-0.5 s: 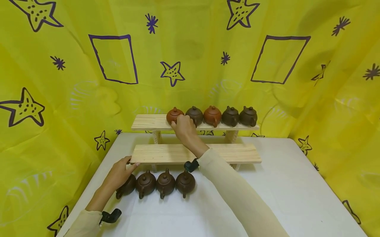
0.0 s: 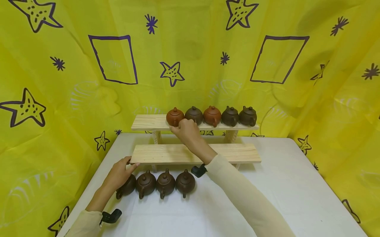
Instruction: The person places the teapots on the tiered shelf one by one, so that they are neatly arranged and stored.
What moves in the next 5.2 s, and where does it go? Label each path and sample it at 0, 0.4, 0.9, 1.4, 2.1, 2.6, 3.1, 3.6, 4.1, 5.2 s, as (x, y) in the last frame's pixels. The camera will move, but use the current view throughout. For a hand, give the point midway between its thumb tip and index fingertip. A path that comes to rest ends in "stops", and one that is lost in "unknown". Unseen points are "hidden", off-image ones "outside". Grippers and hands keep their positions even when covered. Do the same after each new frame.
dark brown clay teapot: (185, 182) (185, 182) (185, 182) (186, 184) (192, 187) (210, 177) (240, 151) (248, 149) stops
right hand: (178, 131) (186, 161) (188, 198) (194, 199) (201, 200) (220, 193) (247, 166) (254, 162) (254, 161) (188, 201)

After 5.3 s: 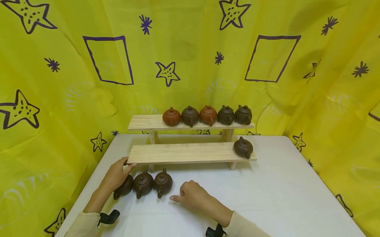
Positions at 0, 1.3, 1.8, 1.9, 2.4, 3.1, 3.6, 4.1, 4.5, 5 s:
dark brown clay teapot: (163, 183) (164, 185) (165, 186) (166, 186) (182, 182) (215, 151) (223, 148) stops
right hand: (180, 202) (172, 198) (175, 195) (176, 196) (194, 194) (222, 165) (230, 160) (231, 159) (228, 171) (182, 193)

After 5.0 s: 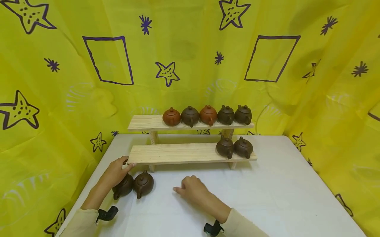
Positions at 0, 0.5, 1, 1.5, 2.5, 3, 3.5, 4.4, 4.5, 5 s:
dark brown clay teapot: (143, 184) (143, 184) (145, 182) (146, 183) (177, 160) (203, 150) (206, 148) stops
right hand: (182, 193) (147, 204) (152, 198) (154, 194) (185, 174) (207, 161) (210, 160) (211, 163) (210, 167) (175, 192)

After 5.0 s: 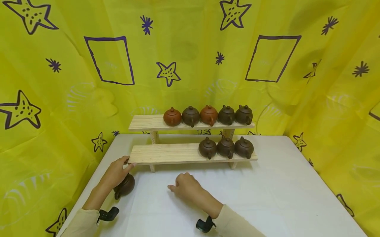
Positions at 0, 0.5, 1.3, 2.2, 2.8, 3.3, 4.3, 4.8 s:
dark brown clay teapot: (125, 185) (125, 185) (124, 185) (126, 185) (136, 189) (153, 183) (187, 149) (187, 148)
right hand: (176, 191) (132, 208) (123, 199) (133, 194) (147, 197) (163, 193) (191, 159) (190, 158)

